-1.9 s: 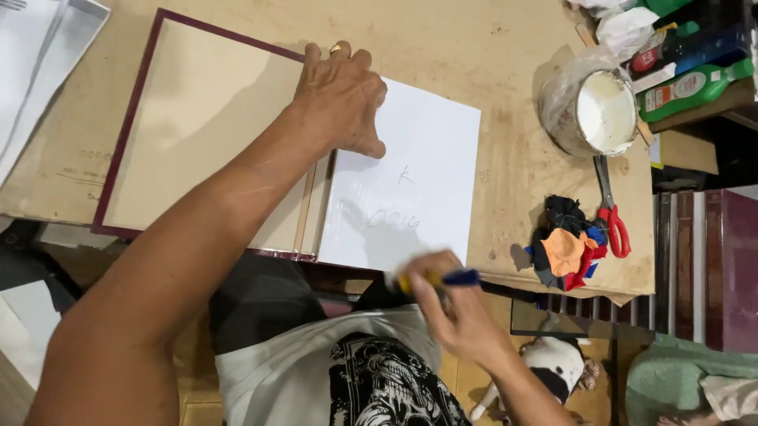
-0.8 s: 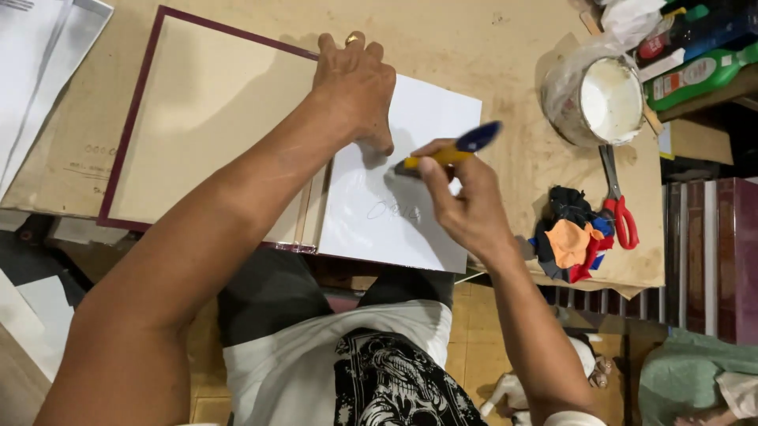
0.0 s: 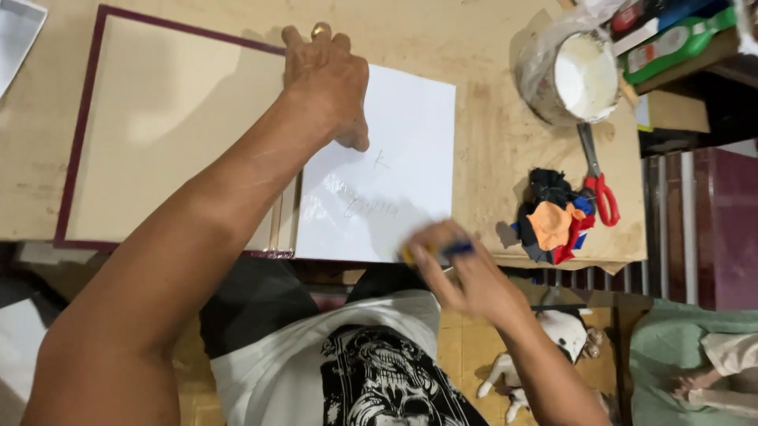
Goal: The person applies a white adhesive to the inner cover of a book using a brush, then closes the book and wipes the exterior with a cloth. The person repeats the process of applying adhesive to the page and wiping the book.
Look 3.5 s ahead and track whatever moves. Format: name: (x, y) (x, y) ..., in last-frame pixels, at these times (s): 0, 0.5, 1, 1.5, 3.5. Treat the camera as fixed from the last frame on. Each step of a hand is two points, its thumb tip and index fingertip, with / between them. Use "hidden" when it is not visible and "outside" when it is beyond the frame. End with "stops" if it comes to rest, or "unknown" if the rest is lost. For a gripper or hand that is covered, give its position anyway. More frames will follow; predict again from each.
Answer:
yellow and blue paintbrush: (432, 251) (426, 195) (441, 186) (605, 230) (383, 176)
left hand: (355, 148)/(342, 98) (364, 151)/(347, 86) (365, 157)/(348, 93) (379, 199)/(371, 172) (369, 268)/(353, 233)
right hand: (421, 256)/(406, 256) (414, 195)/(407, 207) (427, 192)/(414, 189) (580, 226)/(589, 212) (378, 189)/(373, 188)

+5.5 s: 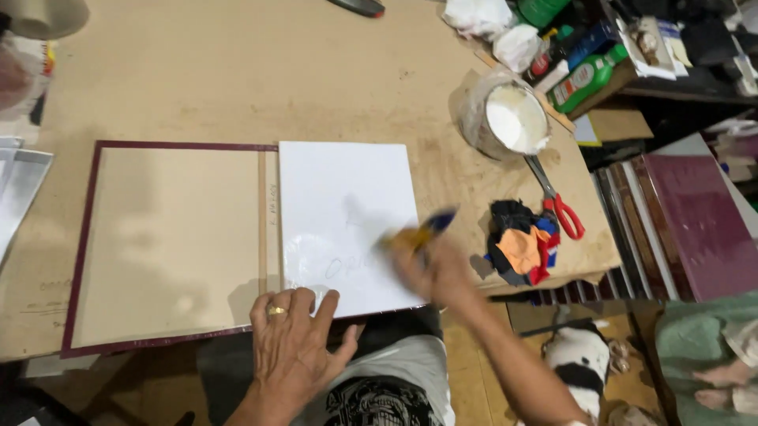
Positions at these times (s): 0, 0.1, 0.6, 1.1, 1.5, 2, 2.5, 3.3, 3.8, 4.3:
yellow and blue paintbrush: (416, 233) (447, 201) (415, 110) (334, 148) (320, 143) (366, 288) (538, 211) (525, 164) stops
maroon hardcover book: (261, 239) (257, 240) (260, 240) (251, 245) (240, 249) (249, 235) (240, 235) (284, 234) stops
left hand: (352, 329)/(332, 299) (351, 329)/(330, 300) (355, 332)/(331, 298) (357, 332)/(333, 307) (352, 343)/(327, 302) (327, 203)/(317, 205) (326, 209)/(305, 211) (280, 223)/(278, 208) stops
right hand: (392, 245)/(386, 251) (422, 204)/(424, 218) (401, 123)/(407, 116) (332, 166)/(326, 153) (305, 164)/(307, 148) (348, 303)/(337, 293) (511, 213)/(514, 214) (521, 189)/(517, 184) (561, 150)/(547, 145) (544, 126)/(533, 129)

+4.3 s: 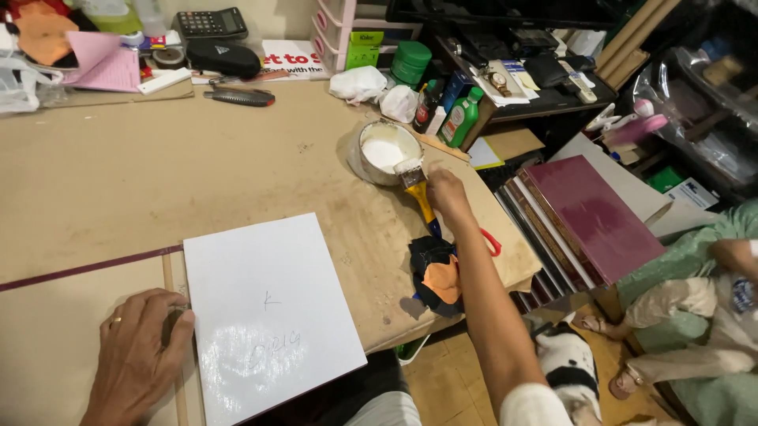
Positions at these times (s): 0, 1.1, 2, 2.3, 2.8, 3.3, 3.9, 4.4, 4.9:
maroon hardcover book: (189, 334) (176, 346) (188, 340) (205, 335) (178, 342) (172, 341) (189, 331) (178, 336) (172, 336)
left hand: (185, 321)/(189, 309) (204, 333)/(203, 318) (193, 332)/(195, 321) (61, 331)/(15, 318) outside outside (11, 347)/outside (13, 331)/(27, 325) (5, 333)/(32, 317)
right hand: (429, 167)/(425, 170) (385, 345)/(375, 344) (360, 265)/(338, 273) (353, 275)/(335, 278) (351, 293)/(328, 281) (349, 286)/(327, 285) (343, 294)/(338, 292) (345, 294)/(328, 289) (346, 296)/(318, 283)

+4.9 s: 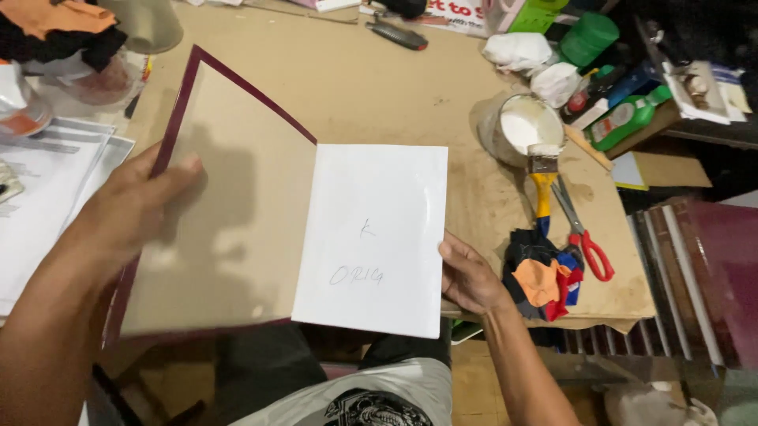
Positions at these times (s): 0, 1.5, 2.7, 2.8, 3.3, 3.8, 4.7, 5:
maroon hardcover book: (294, 219) (321, 212) (297, 219) (294, 203) (263, 152) (254, 152) (373, 257) (396, 324)
left hand: (196, 162)/(210, 160) (302, 275)/(287, 197) (288, 284)/(290, 210) (278, 254)/(285, 193) (248, 133)/(226, 70) (236, 136)/(211, 69) (342, 299)/(357, 240) (360, 351)/(367, 317)
right hand: (440, 248)/(415, 228) (338, 313)/(330, 251) (297, 289)/(289, 266) (306, 304)/(306, 260) (283, 190)/(278, 138) (267, 188)/(268, 137) (442, 266)/(518, 163) (437, 299)/(442, 262)

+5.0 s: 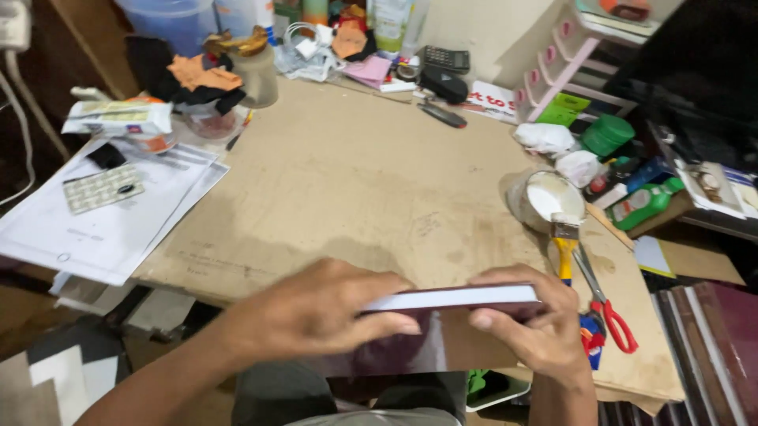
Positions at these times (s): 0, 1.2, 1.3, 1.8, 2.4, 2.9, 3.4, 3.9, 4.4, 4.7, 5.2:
maroon hardcover book: (436, 323) (362, 221) (355, 228) (338, 241) (335, 241) (356, 243) (377, 241) (404, 230) (391, 234) (405, 235) (404, 229)
multicolored cloth rag: (590, 338) (590, 338) (590, 338) (590, 338) (590, 338) (590, 338) (590, 338) (590, 338) (563, 319) (563, 321) (534, 301)
left hand: (410, 330)/(415, 309) (349, 180)/(316, 151) (341, 181)/(302, 154) (323, 189)/(273, 166) (331, 198)/(276, 168) (338, 202)/(290, 171) (353, 219)/(309, 173) (348, 207)/(309, 153) (351, 158)/(354, 101) (378, 138)/(356, 99) (393, 142)/(397, 115)
right hand: (470, 313)/(476, 283) (382, 295)/(398, 266) (387, 327)/(393, 270) (393, 323)/(380, 283) (364, 314)/(361, 275) (401, 329)/(400, 291) (418, 317)/(422, 284) (492, 280)/(497, 260) (555, 331)/(563, 320) (563, 334)/(565, 328) (473, 264)/(474, 243)

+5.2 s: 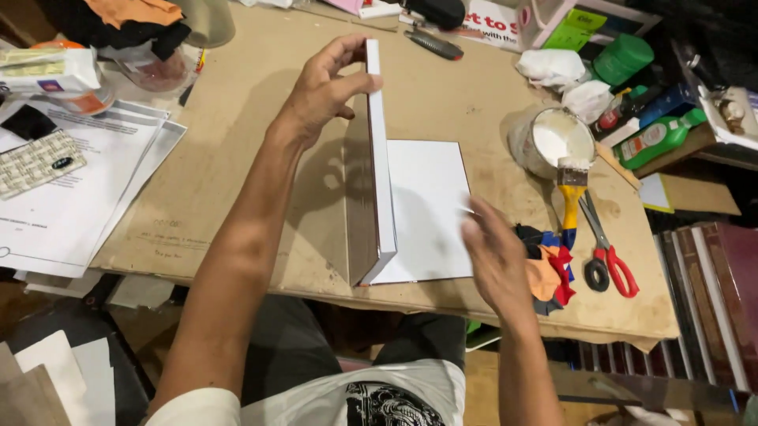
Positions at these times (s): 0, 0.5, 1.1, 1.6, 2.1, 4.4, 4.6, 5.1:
maroon hardcover book: (393, 189) (394, 191) (380, 205) (398, 200) (370, 203) (374, 198) (372, 185) (371, 190)
multicolored cloth rag: (545, 270) (545, 270) (545, 270) (545, 270) (545, 270) (390, 233) (372, 203) (369, 133)
left hand: (374, 82)/(377, 46) (391, 88)/(395, 73) (303, 65)/(317, 42) (342, 65)/(354, 37) (358, 63)/(371, 56) (337, 66)/(357, 72) (334, 54)/(357, 72) (338, 62)/(353, 75)
right hand: (473, 225)/(473, 199) (428, 141)/(413, 120) (460, 204)/(456, 190) (440, 183)/(441, 136) (405, 195)/(396, 163) (401, 260)/(399, 263) (373, 237)/(356, 227) (366, 171)/(361, 169)

